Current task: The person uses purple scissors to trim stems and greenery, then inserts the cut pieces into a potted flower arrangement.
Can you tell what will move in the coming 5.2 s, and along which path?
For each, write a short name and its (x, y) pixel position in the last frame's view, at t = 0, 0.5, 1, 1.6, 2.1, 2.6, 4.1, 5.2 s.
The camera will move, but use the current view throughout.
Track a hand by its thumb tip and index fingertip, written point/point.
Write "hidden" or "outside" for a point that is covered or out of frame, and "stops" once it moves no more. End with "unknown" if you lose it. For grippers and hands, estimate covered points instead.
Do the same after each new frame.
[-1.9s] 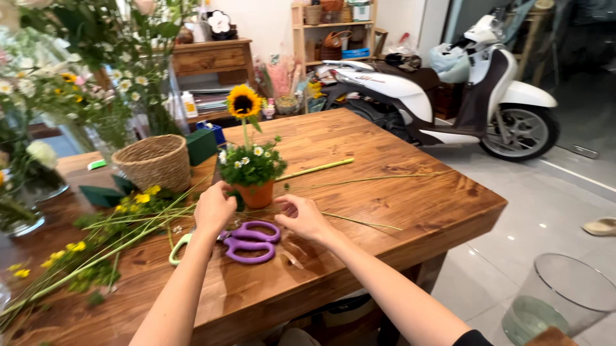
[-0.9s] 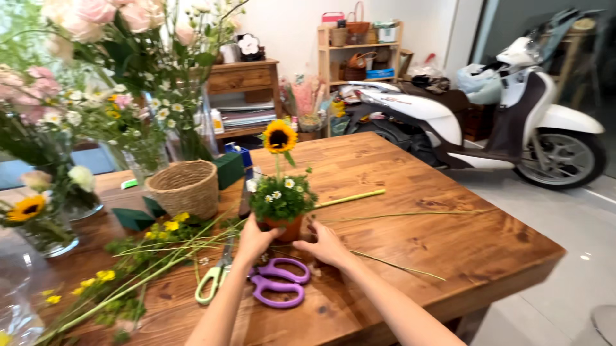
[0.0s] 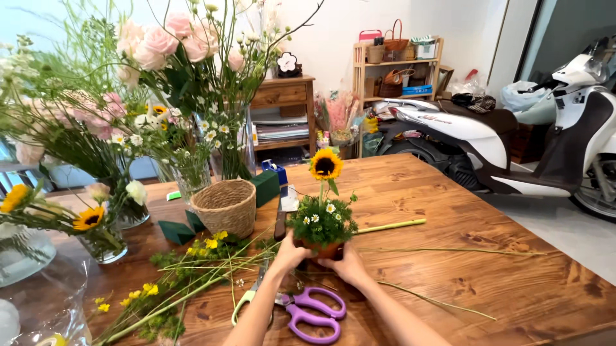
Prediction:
purple scissors: (307, 310) (307, 310) (306, 312) (326, 303) (311, 298) (299, 286) (256, 241) (319, 90)
left hand: (316, 256)/(307, 230) (297, 253)/(294, 236) (227, 254)/(232, 250) (276, 286)/(279, 282) (265, 248)/(265, 245) (259, 245)/(258, 242) (225, 220)/(227, 217) (302, 93)/(305, 92)
right hand: (317, 262)/(336, 248) (330, 266)/(340, 262) (304, 325)/(299, 294) (327, 315)/(320, 295) (310, 314)/(306, 292) (299, 297)/(292, 277) (244, 249)/(253, 236) (309, 92)/(313, 98)

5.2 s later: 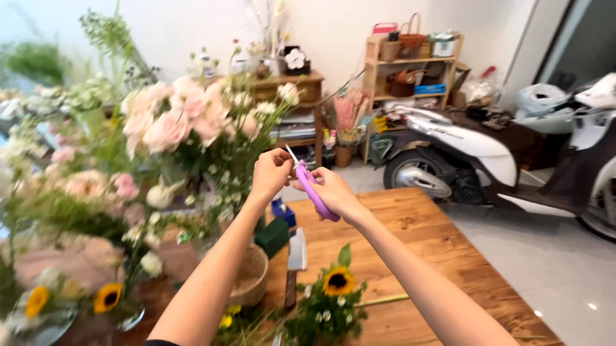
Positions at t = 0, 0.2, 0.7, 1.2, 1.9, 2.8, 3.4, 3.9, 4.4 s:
purple scissors: (310, 187) (322, 161) (350, 139) (348, 121) (365, 123) (365, 115) (362, 114) (369, 115) (377, 118)
long bare branch: (327, 98) (327, 98) (297, 73) (289, 81) (289, 94) (290, 104) stops
left hand: (292, 163)/(295, 161) (300, 143)/(303, 140) (315, 103)/(319, 108) (315, 87)/(314, 100) (331, 105)/(330, 107) (330, 125)/(331, 125) (330, 126)/(331, 125) (333, 129)/(334, 128) (335, 133)/(338, 131)
right hand: (299, 183)/(303, 181) (309, 157)/(317, 158) (335, 135)/(345, 140) (336, 119)/(344, 122) (352, 126)/(358, 121) (355, 120)/(353, 114) (354, 117)/(350, 110) (362, 121)/(356, 112) (375, 123)/(369, 114)

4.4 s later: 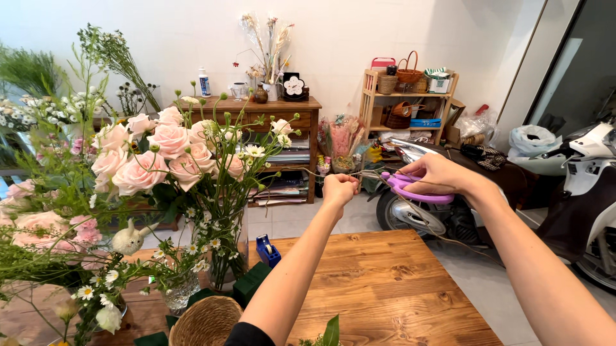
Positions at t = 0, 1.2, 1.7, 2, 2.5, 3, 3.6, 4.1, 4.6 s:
potted sunflower arrangement: (327, 336) (327, 336) (327, 336) (327, 336) (327, 336) (327, 336) (327, 336) (327, 336) outside
purple scissors: (406, 186) (403, 187) (373, 232) (289, 255) (240, 333) (242, 340) outside outside outside
long bare branch: (310, 172) (302, 151) (302, 151) (302, 151) (302, 151) (302, 151) (302, 151) (302, 151) hidden
small thin twig: (360, 174) (354, 181) (326, 211) (247, 237) (205, 292) (202, 290) outside outside outside
left hand: (356, 185)/(358, 182) (351, 188)/(356, 183) (327, 212)/(328, 211) (249, 239)/(252, 237) (206, 295)/(207, 291) (205, 293)/(196, 286) outside outside outside
right hand: (404, 195)/(396, 178) (391, 198)/(390, 183) (358, 248)/(365, 240) (274, 259)/(277, 256) (223, 330)/(242, 324) (235, 342)/(247, 323) outside outside outside

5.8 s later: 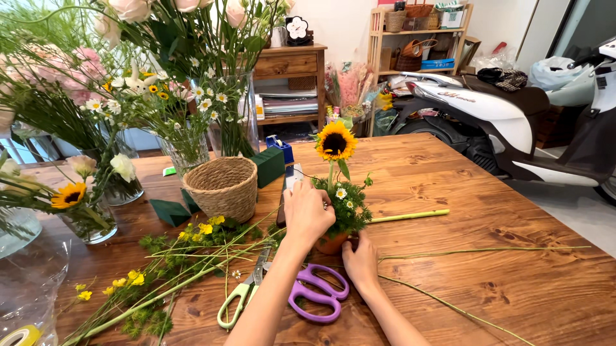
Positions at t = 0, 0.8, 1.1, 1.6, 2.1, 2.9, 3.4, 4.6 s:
left hand: (326, 206)/(327, 207) (321, 204)/(331, 206) (323, 207)/(330, 205) (324, 205)/(330, 206) (328, 205)/(329, 206) (325, 207)/(326, 207) (326, 210)/(326, 209) (249, 236)/(257, 235)
right hand: (348, 243)/(348, 235) (348, 242)/(348, 236) (347, 243)/(347, 237) (348, 244)/(347, 237) (346, 243)/(349, 233) (344, 243)/(347, 232) (345, 245)/(348, 235) (318, 247)/(346, 242)

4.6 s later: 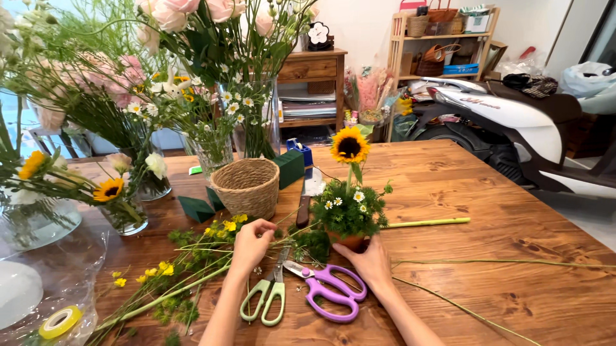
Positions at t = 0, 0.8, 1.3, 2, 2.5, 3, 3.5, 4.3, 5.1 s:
potted sunflower arrangement: (350, 209) (350, 208) (352, 208) (348, 208) (349, 207) (349, 207) (349, 206) (366, 201) (366, 201)
purple scissors: (327, 287) (327, 287) (327, 287) (327, 287) (327, 287) (327, 287) (327, 287) (327, 287) (324, 272)
left hand: (270, 232)/(277, 231) (290, 227)/(289, 223) (272, 233)/(270, 237) (325, 249)/(320, 221) (329, 252)/(331, 227) (328, 248)/(328, 226) (327, 246)/(330, 227) (317, 239)/(322, 228) (260, 224)/(263, 216)
right hand: (335, 246)/(363, 242) (342, 252)/(367, 233) (341, 250)/(364, 240) (345, 248)/(365, 238) (346, 245)/(358, 236) (344, 244)/(356, 235) (344, 244)/(357, 240) (357, 254)/(369, 257) (329, 281)/(333, 270)

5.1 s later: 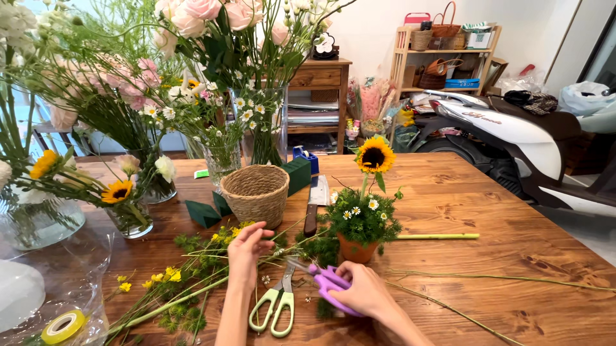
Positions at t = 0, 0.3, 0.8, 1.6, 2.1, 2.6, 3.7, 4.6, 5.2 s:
purple scissors: (327, 284) (306, 263) (282, 224) (249, 171) (228, 128) (230, 135) (222, 122) (232, 116) (198, 123)
left hand: (262, 232)/(265, 224) (270, 228)/(275, 221) (216, 181)/(221, 176) (225, 152)/(227, 148) (206, 132)/(211, 126) (207, 126)/(212, 119) (196, 100)/(195, 92) (195, 87)/(191, 78) (147, 116)/(161, 110)
right hand: (331, 293)/(334, 282) (292, 273)/(304, 269) (267, 219)/(270, 229) (235, 168)/(245, 183) (212, 130)/(229, 149) (214, 138)/(231, 156) (207, 125)/(222, 143) (218, 119)/(232, 136) (183, 127)/(200, 143)

